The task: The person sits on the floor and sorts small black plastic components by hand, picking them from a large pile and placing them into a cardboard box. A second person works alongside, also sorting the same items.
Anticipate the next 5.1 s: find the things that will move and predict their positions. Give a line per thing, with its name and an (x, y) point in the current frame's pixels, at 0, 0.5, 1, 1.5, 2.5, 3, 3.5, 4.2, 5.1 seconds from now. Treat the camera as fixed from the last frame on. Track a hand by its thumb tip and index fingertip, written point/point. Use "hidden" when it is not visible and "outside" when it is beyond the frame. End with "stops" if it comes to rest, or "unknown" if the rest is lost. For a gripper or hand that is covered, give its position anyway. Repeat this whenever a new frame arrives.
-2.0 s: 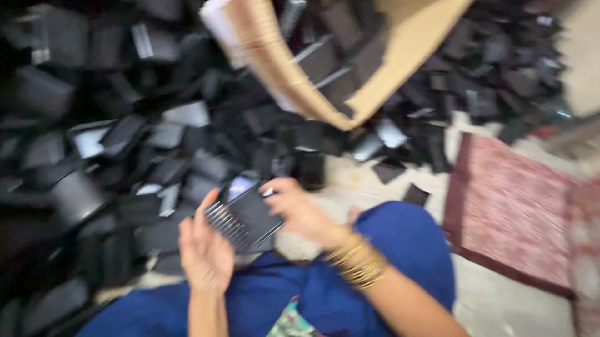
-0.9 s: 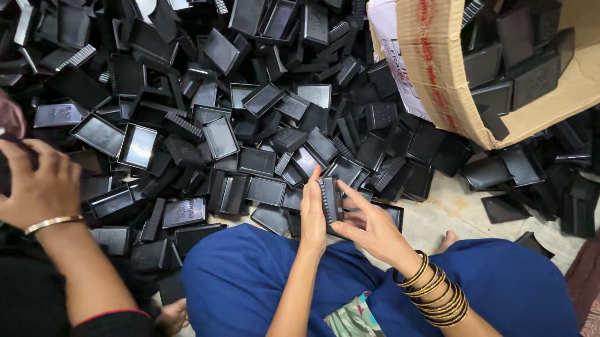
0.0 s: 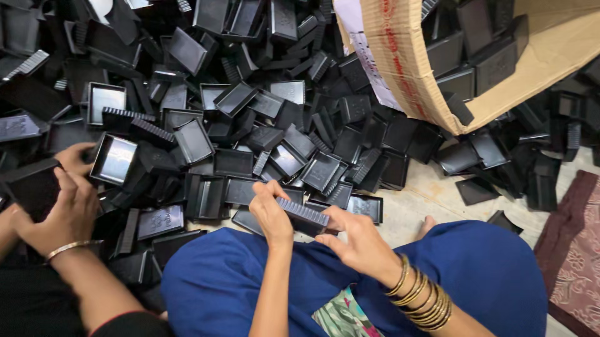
cardboard box: (459, 51) (459, 51) (459, 51) (459, 51) (459, 51) (459, 51) (459, 51) (481, 51) (463, 58)
black ribbed plastic case: (303, 215) (536, 35) hidden hidden hidden hidden hidden hidden hidden
black plastic case: hidden hidden (298, 196) (301, 187) (298, 190) (305, 212) hidden hidden hidden
left hand: (254, 183)/(282, 196) (253, 179)/(270, 176) (278, 174)/(295, 166) (299, 188)/(299, 177) (274, 177)/(284, 160) (284, 179)/(284, 196) (272, 179)/(281, 172) (419, 106)/(395, 103) (403, 104)/(412, 141)
right hand: (321, 234)/(323, 213) (316, 148)/(330, 119) (315, 206)/(320, 202) (311, 208)/(318, 196) (299, 218)/(305, 175) (306, 226)/(307, 205) outside (518, 50)/(513, 23) outside

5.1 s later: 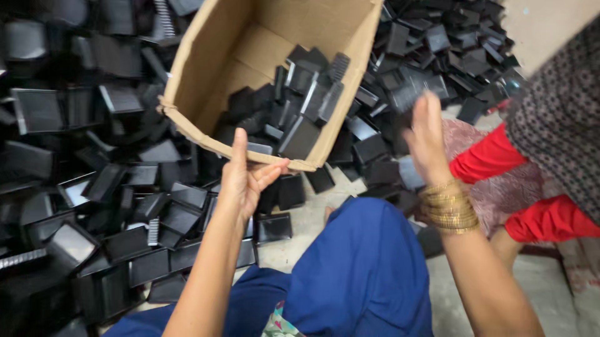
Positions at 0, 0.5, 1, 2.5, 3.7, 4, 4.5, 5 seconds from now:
cardboard box: (272, 80) (278, 81) (275, 84) (276, 88) (295, 73) stops
black plastic case: (411, 172) (366, 131) (386, 114) hidden hidden hidden hidden hidden
black plastic case: hidden hidden (380, 185) (389, 96) hidden hidden hidden hidden
bunch of black plastic cases: hidden hidden hidden hidden (406, 250) (419, 245) (433, 201) (261, 78)
left hand: (239, 132)/(273, 155) (269, 172)/(221, 139) (288, 170)/(264, 150) (288, 169)/(266, 148) (396, 243)/(402, 227) (393, 262)/(388, 245) (462, 205)/(448, 156) (356, 193)/(362, 188)
right hand: (418, 110)/(411, 99) (376, 186)/(364, 138) (385, 128)/(396, 111) (372, 119)/(392, 70) (420, 233)/(426, 215) (417, 253)/(449, 219) (422, 235)/(435, 195) (369, 211)/(367, 193)

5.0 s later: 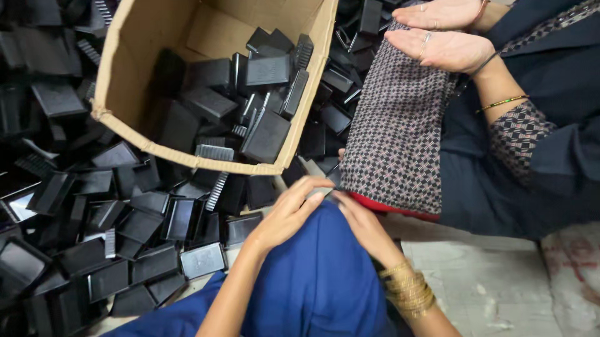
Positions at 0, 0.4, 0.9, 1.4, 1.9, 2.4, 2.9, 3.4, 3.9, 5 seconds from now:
black plastic case: hidden (339, 197) (344, 204) (336, 130) hidden hidden hidden hidden hidden hidden
pair of black plastic cases: hidden hidden hidden hidden hidden (313, 186) (235, 231) (192, 99) (209, 82) (209, 82)
left hand: (318, 194)/(325, 188) (329, 198)/(343, 163) (328, 202)/(331, 191) (324, 208)/(338, 186) (327, 206)/(320, 190) (303, 198)/(310, 181) (257, 255)/(229, 223) (223, 151)/(167, 83) (228, 250)/(203, 228) (193, 284)/(182, 270)
right hand: (339, 209)/(338, 190) (338, 212)/(352, 206) (350, 225)/(360, 201) (339, 161)/(340, 133) (386, 274)/(385, 236) (371, 283)/(368, 241) (361, 286)/(355, 261) (364, 274)/(361, 251) (388, 272)/(385, 255) (361, 290)/(361, 263)

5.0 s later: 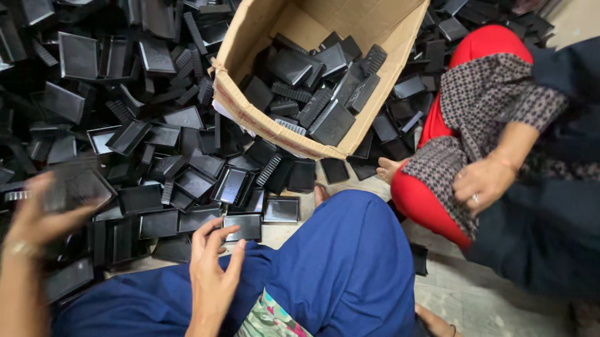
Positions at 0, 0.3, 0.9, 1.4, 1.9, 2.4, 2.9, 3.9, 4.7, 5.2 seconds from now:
bunch of black plastic cases: hidden hidden (419, 168) (298, 69) (298, 69) (298, 69) (298, 69) (298, 69) hidden hidden
black plastic case: hidden hidden hidden hidden hidden (346, 216) (282, 188) (207, 201) (212, 230) hidden
black plastic case half: hidden hidden hidden hidden hidden (235, 213) (227, 203) (203, 205) (209, 234) hidden
left hand: (241, 242)/(234, 227) (245, 243)/(240, 230) (240, 241)/(237, 232) (216, 244)/(211, 235) (221, 230)/(226, 215) (257, 225)/(260, 205) (235, 212)/(222, 186) (180, 202)/(190, 182) (137, 233)/(186, 225) (84, 255)/(122, 229)
right hand: (375, 297)/(377, 273) (389, 296)/(391, 266) (473, 222)/(443, 168) (407, 269)/(402, 268) (365, 178)/(360, 171) (349, 235)/(359, 206) (291, 215)/(294, 187) (212, 217)/(217, 179) (229, 239)/(229, 221) (249, 42)/(266, 2)

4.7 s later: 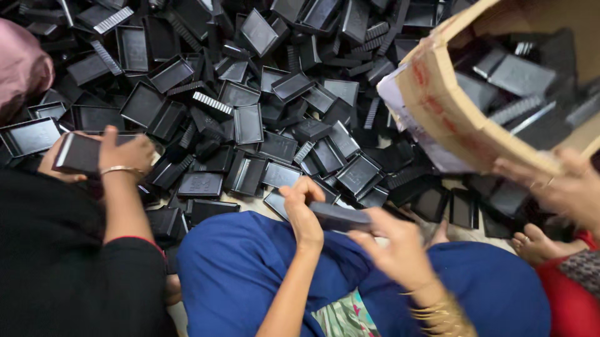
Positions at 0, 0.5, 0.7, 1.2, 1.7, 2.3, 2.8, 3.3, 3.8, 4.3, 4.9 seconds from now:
black plastic case lid: hidden hidden hidden (295, 103) (362, 188) (327, 195) (326, 197) (325, 198) (318, 212) hidden hidden
black plastic case half: hidden hidden hidden hidden (311, 196) (318, 201) (319, 201) (319, 204) (316, 216) hidden hidden
black plastic tray: hidden hidden hidden hidden hidden hidden hidden hidden (339, 205) (339, 205) (315, 204)
left hand: (280, 186)/(314, 198) (230, 180)/(262, 173) (235, 179)/(265, 173) (253, 165)/(267, 166) (310, 188)/(299, 185) (300, 176)/(321, 175) (298, 176)/(312, 165) (289, 174)/(307, 162) (267, 175)/(294, 195) (305, 177)/(309, 182) (307, 202)/(296, 199)
right hand: (352, 234)/(358, 217) (510, 56)/(568, 19) (345, 119)/(343, 110) (313, 106)/(306, 101) (379, 183)/(383, 168) (335, 214)/(341, 194) (326, 220)/(333, 179) (326, 218)/(338, 189) (331, 235)/(338, 216) (421, 181)/(440, 170) (425, 177)/(469, 162)

